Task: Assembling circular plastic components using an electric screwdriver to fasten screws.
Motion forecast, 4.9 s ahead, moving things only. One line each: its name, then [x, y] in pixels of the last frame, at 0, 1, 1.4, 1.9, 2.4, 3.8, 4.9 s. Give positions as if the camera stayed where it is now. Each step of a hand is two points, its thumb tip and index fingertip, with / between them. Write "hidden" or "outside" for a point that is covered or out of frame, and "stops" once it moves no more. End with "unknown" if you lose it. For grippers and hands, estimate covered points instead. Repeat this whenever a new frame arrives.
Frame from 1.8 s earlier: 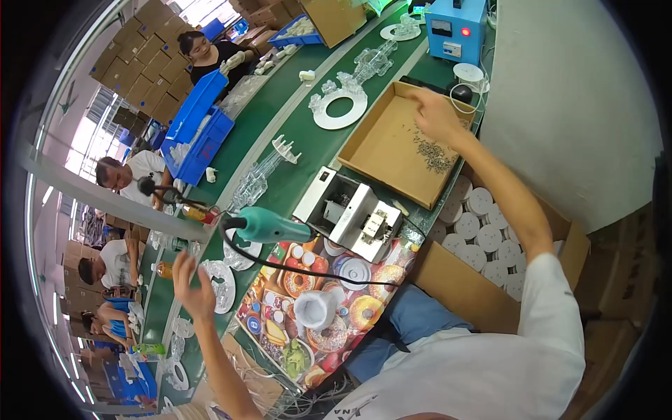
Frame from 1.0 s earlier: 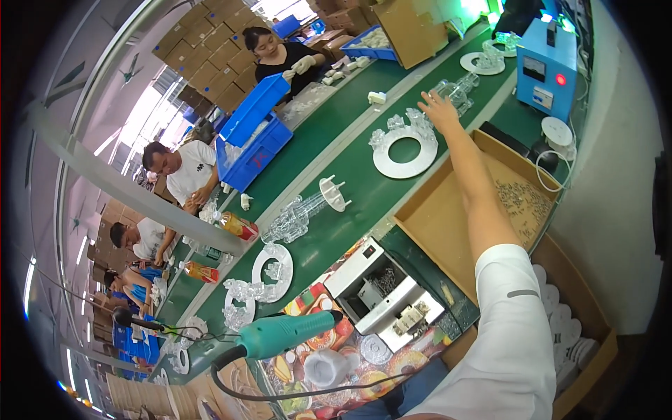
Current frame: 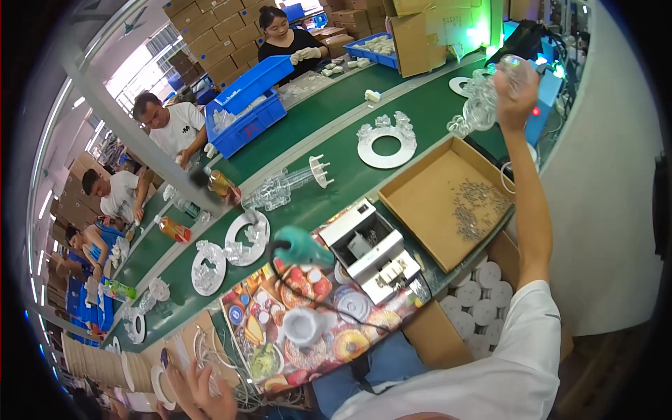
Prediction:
clear plastic tower ornament: [486, 98] [366, 366] [376, 363] [285, 353] [239, 361] [425, 343] [375, 345]
white round base with pegs: hidden hidden hidden hidden [500, 327] [507, 323] [482, 337]
left hand: [218, 376]/[209, 364] [364, 388]/[364, 376] [353, 379]/[353, 358] [216, 358]/[227, 341] [172, 355]/[170, 341] [438, 360]/[430, 343] [456, 343]/[444, 333]
right hand: [495, 72]/[515, 59] outside/[345, 387] [357, 419]/[392, 374] outside/[360, 358] [497, 320]/[505, 319] [536, 336]/[533, 324] [507, 341]/[500, 342]

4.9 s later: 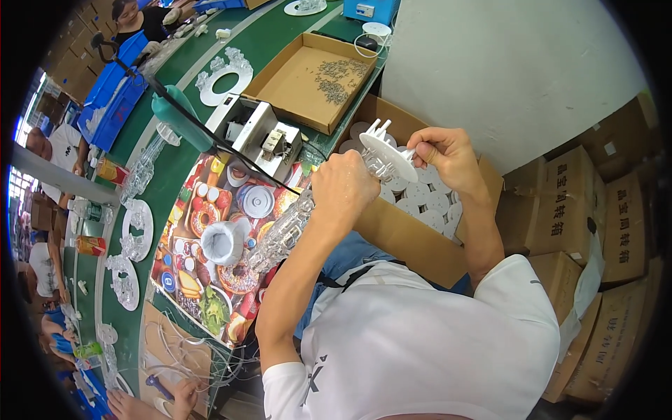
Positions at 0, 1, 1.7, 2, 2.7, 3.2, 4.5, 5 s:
clear plastic tower ornament: [294, 223] [257, 256] [157, 272] [189, 245] [214, 245] [203, 243] [213, 248] [213, 250]
white round base with pegs: [387, 155] [324, 158] [102, 283] [140, 236] [166, 241] [157, 244] [178, 216] [178, 217]
teal electric screwdriver: [185, 123] [185, 123] [178, 126] [215, 113] [274, 106] [263, 92] hidden [28, 245]
left hand: [368, 178]/[350, 174] [315, 175]/[299, 178] [128, 252]/[118, 236] [152, 223]/[157, 220] [157, 262]/[142, 240] [149, 265]/[137, 236] [197, 221]/[153, 215] [199, 221]/[158, 210]
right hand: [415, 145]/[408, 148] [354, 131]/[340, 103] [171, 145]/[160, 124] [206, 109]/[194, 92] [328, 48]/[267, 45] [254, 87]/[250, 64] unknown

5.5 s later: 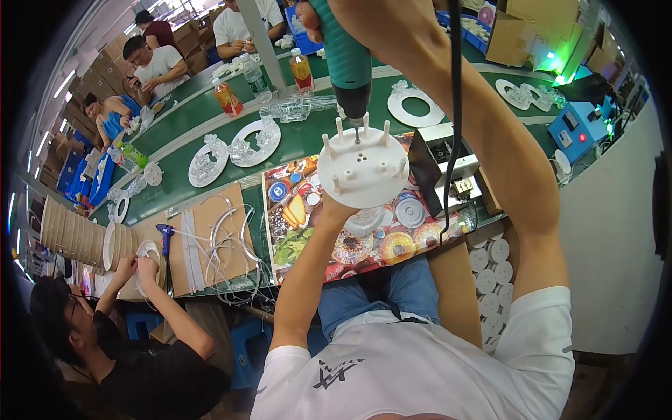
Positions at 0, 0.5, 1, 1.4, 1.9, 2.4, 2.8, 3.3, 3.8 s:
clear plastic tower ornament: [363, 215] [368, 210] [359, 198] [369, 198] [362, 206] [367, 214] stops
white round base with pegs: [362, 167] [354, 161] [325, 158] [332, 161] [339, 162] [362, 165] stops
teal electric screwdriver: [346, 52] [499, 74] [510, 159] [503, 158] [526, 131] [479, 104] [411, 76] [416, 81] [405, 90]
left hand: [364, 178]/[351, 145] [373, 181]/[353, 143] [343, 171]/[325, 140] [355, 167]/[345, 148] [358, 176]/[343, 147] [377, 181]/[358, 144] [377, 183]/[355, 143] [374, 179]/[357, 141] [366, 173]/[358, 143]
right hand: outside outside [494, 150]/[502, 134] [485, 151]/[493, 137] [573, 90]/[550, 55] unknown

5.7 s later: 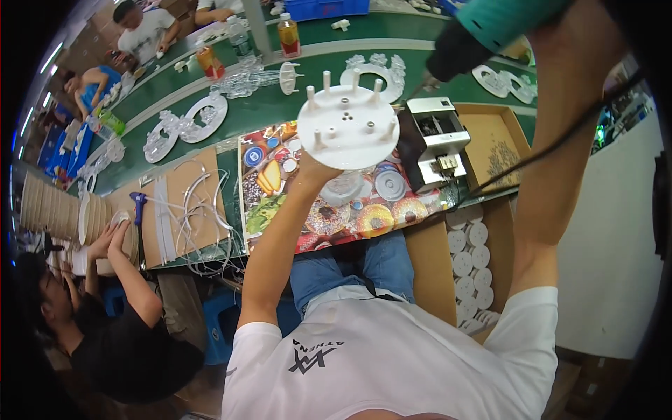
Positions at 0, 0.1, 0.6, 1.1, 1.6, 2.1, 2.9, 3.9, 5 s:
clear plastic tower ornament: [345, 182] [343, 182] [344, 183] [343, 183] [344, 181] [339, 173] [249, 137] [255, 182] [244, 187]
white round base with pegs: [348, 127] [350, 127] [352, 128] [348, 129] [351, 127] [328, 117] [221, 94] [226, 124] [212, 136]
teal electric screwdriver: hidden [402, 17] [356, 23] [333, 30] [327, 35] [556, 84] [433, 118] [420, 104] [424, 76]
left hand: [361, 150]/[330, 103] [362, 152]/[335, 107] [369, 149]/[357, 109] [364, 147]/[367, 121] [372, 147]/[358, 104] [344, 133]/[314, 96] [217, 97]/[201, 77] [249, 133]/[217, 105] [214, 142]/[186, 121]

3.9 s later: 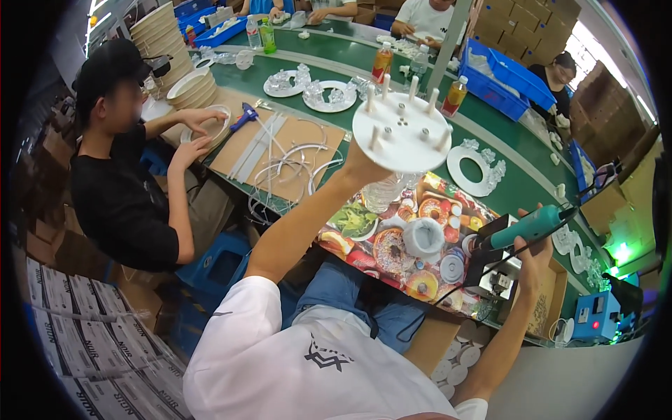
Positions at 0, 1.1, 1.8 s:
clear plastic tower ornament: [385, 189] [374, 185] [398, 213]
white round base with pegs: [401, 132] [385, 130] [399, 168]
teal electric screwdriver: [525, 228] [540, 211] [540, 211]
left hand: [411, 153]/[405, 113] [386, 136]/[376, 101] [409, 183]/[410, 140]
right hand: [518, 239]/[537, 205] [538, 290]/[556, 267] [428, 310]/[474, 255]

